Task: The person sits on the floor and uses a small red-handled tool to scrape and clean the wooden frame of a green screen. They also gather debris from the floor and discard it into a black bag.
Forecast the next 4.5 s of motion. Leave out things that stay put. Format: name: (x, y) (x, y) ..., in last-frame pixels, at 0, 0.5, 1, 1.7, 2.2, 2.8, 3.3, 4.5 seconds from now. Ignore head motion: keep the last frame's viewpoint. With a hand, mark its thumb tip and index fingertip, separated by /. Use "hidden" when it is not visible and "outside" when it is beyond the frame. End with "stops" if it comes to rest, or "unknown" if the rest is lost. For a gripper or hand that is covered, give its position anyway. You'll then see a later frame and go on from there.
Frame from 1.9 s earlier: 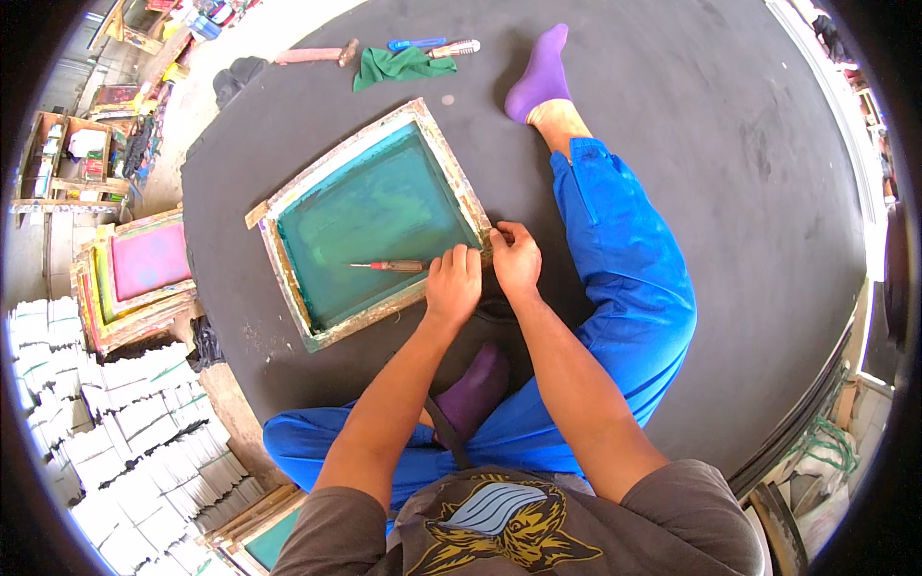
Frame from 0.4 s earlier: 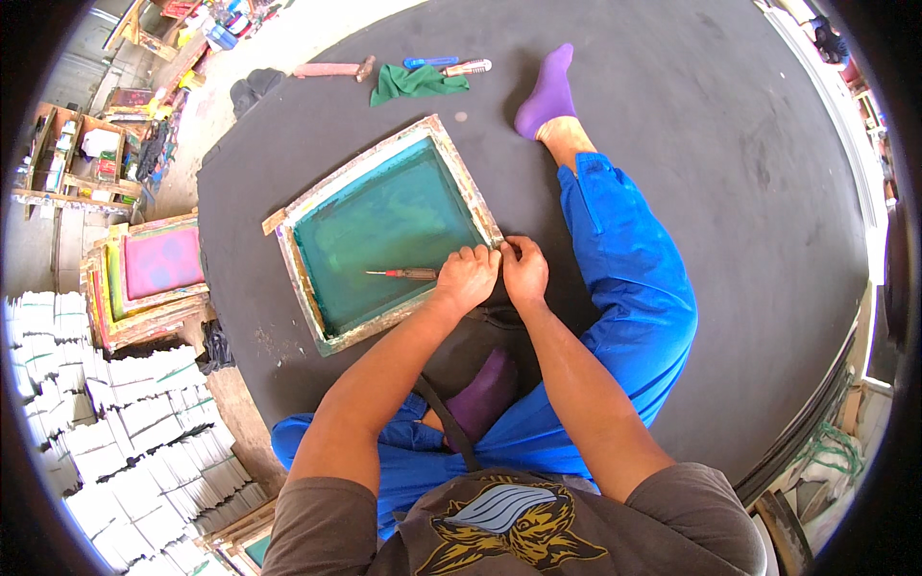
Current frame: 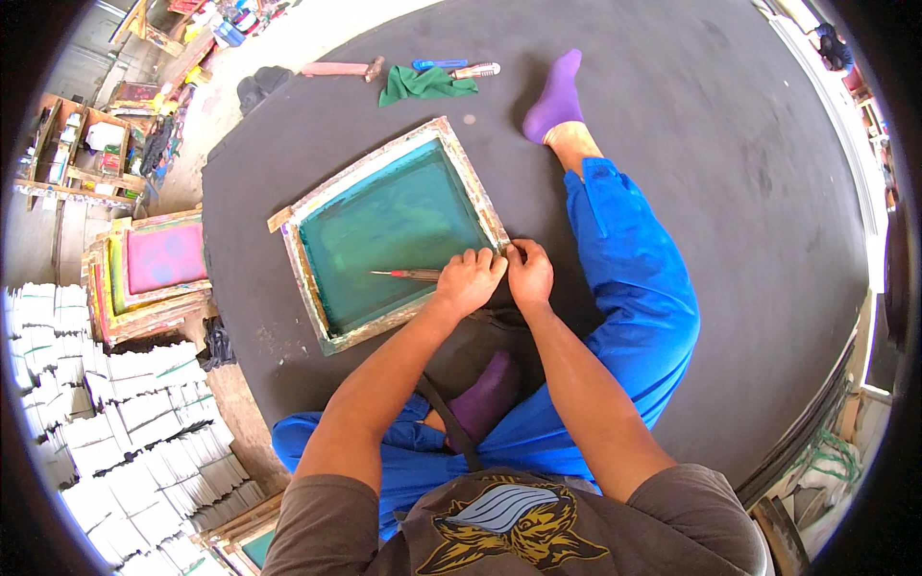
thin pale strip of screen edging: hidden hidden hidden (491, 266) (485, 268) (478, 271) (461, 273) (398, 283)
left hand: (491, 271)/(488, 267) (491, 269)/(486, 264) (480, 267)/(477, 261) (486, 275)/(479, 270) (475, 267)/(469, 269) (474, 277)/(469, 272) (453, 270)/(448, 268) (390, 275)/(391, 275)
right hand: (511, 247)/(515, 243) (510, 246)/(514, 243) (507, 249)/(513, 244) (509, 248)/(515, 243) (507, 251)/(514, 243) (509, 247)/(515, 241) (507, 252)/(513, 244) (439, 300)/(433, 295)

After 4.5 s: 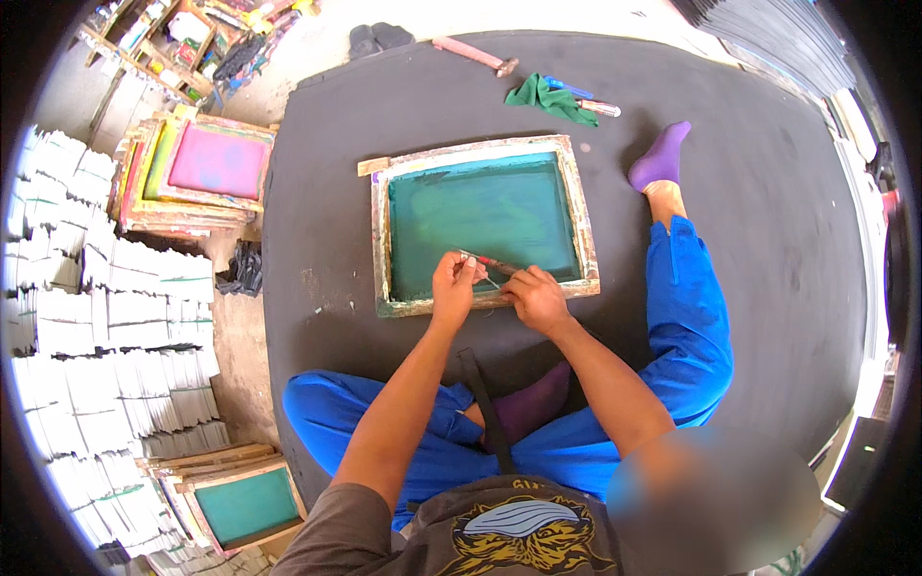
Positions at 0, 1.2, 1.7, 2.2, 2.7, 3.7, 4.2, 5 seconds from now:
thin pale strip of screen edging: (477, 269) (455, 201) (467, 278) (467, 278) (485, 276) (498, 279) (492, 277) (510, 278)
left hand: (474, 258)/(472, 259) (480, 316)/(469, 293) stops
right hand: (510, 297)/(506, 291) (462, 218)/(465, 220) (497, 298)/(496, 288) (494, 287)/(500, 287) (499, 296)/(499, 286) (512, 293)/(508, 287) (502, 293)/(502, 292) (528, 274)/(530, 271)

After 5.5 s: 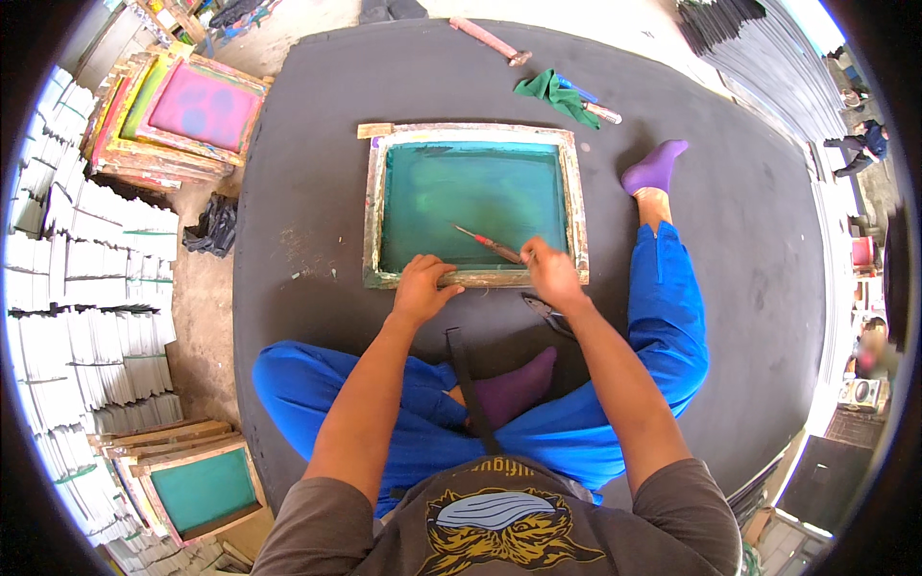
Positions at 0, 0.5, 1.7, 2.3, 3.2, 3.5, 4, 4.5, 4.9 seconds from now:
thin pale strip of screen edging: (524, 256) (490, 289) (554, 246) (555, 256) (212, 208) (227, 220) hidden hidden hidden
left hand: (460, 289)/(453, 268) (458, 289)/(450, 267) (454, 288)/(446, 269) (453, 287)/(445, 267) (243, 231)/(220, 222) (259, 234)/(242, 226) (261, 245)/(249, 241) (276, 257)/(268, 256) (300, 271)/(274, 264)
right hand: (529, 255)/(529, 246) (499, 275)/(505, 274) (561, 242)/(562, 242) (565, 260)/(567, 260) (215, 210)/(221, 214) (230, 222)/(230, 214) (277, 244)/(282, 210) (389, 264)/(389, 228) (376, 302)/(392, 260)

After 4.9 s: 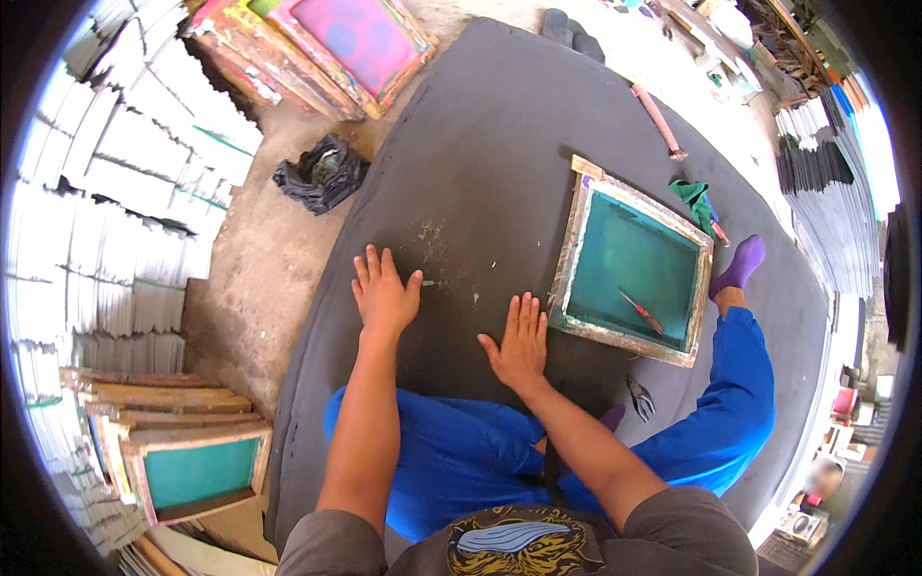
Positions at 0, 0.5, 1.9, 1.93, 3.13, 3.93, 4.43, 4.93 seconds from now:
left hand: (415, 273)/(380, 250) (422, 262)/(385, 242) (324, 243)/(350, 239) (327, 242)/(352, 238) (423, 252)/(389, 238) (410, 246)/(386, 235) (424, 267)/(419, 236) (423, 266)/(418, 240)
right hand: (484, 334)/(516, 297) (486, 258)/(527, 237) (408, 328)/(393, 278) (411, 327)/(397, 277) (446, 297)/(477, 248) (419, 257)/(420, 228) (435, 264)/(452, 221) (435, 289)/(454, 248)

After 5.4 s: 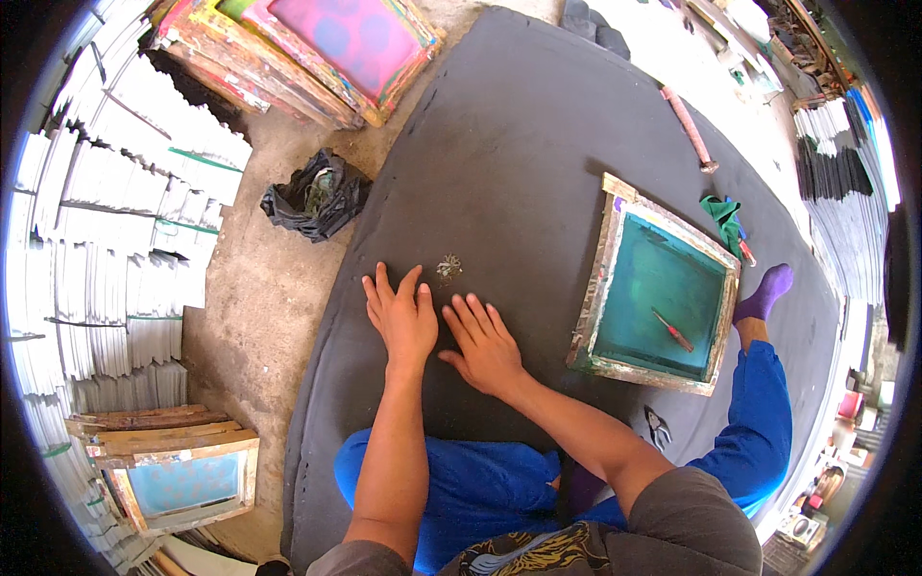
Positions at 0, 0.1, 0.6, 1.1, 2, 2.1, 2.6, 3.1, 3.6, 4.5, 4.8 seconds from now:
small pile of scraped debris: (449, 266) (449, 266) (446, 263) (446, 271) (321, 179) (314, 199) hidden hidden hidden hidden hidden
left hand: (424, 290)/(417, 269) (420, 288)/(412, 270) (424, 289)/(413, 272) (425, 283)/(411, 267) (389, 270)/(376, 260) (387, 273)/(375, 262) (410, 277)/(384, 260) (421, 285)/(381, 262) (437, 292)/(420, 261) (416, 275)/(395, 257) (430, 280)/(408, 259)
right hand: (442, 354)/(447, 305) (443, 361)/(446, 313) (442, 288)/(459, 246) (448, 268)/(450, 256) (320, 181)/(326, 177) (317, 191)/(324, 183) (340, 192)/(335, 189) (434, 284)/(419, 252) (456, 285)/(455, 240) (427, 282)/(432, 245) (450, 294)/(461, 253)

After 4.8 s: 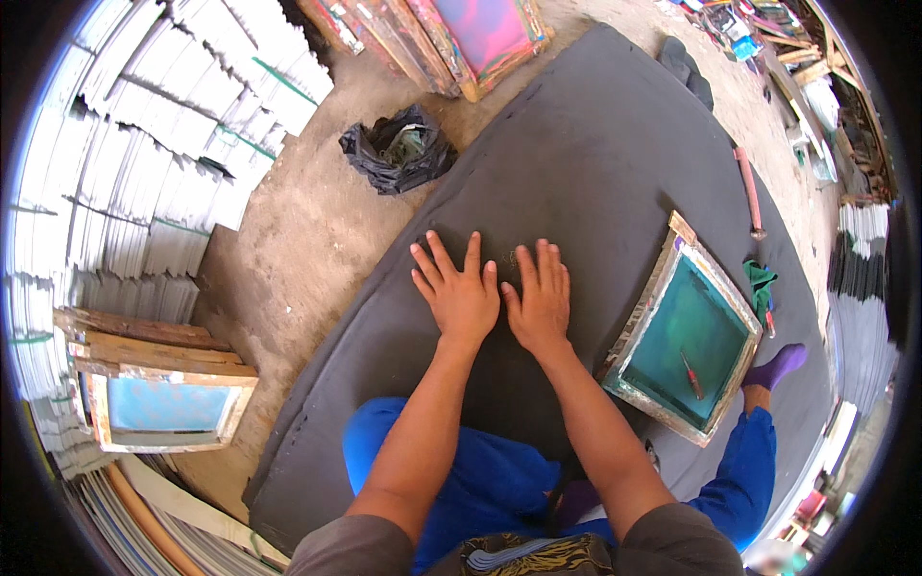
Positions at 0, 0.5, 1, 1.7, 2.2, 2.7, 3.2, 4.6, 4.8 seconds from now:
pinch of fine debris crumbs: (513, 259) (514, 264) (514, 264) (515, 264) (515, 265) (515, 264) (510, 226) hidden hidden
left hand: (491, 263)/(473, 236) (501, 265)/(490, 243) (503, 264)/(497, 253) (508, 266)/(500, 256) (484, 248)/(479, 248) (482, 247)/(476, 248) (455, 234)/(458, 228) (501, 282)/(495, 249) (499, 285)/(499, 253)
right hand: (504, 282)/(525, 246) (507, 304)/(520, 265) (506, 314)/(510, 280) (505, 283)/(523, 258) (514, 275)/(513, 255) (515, 268)/(517, 261) (508, 225)/(511, 226) (514, 299)/(539, 263) (500, 296)/(524, 263)

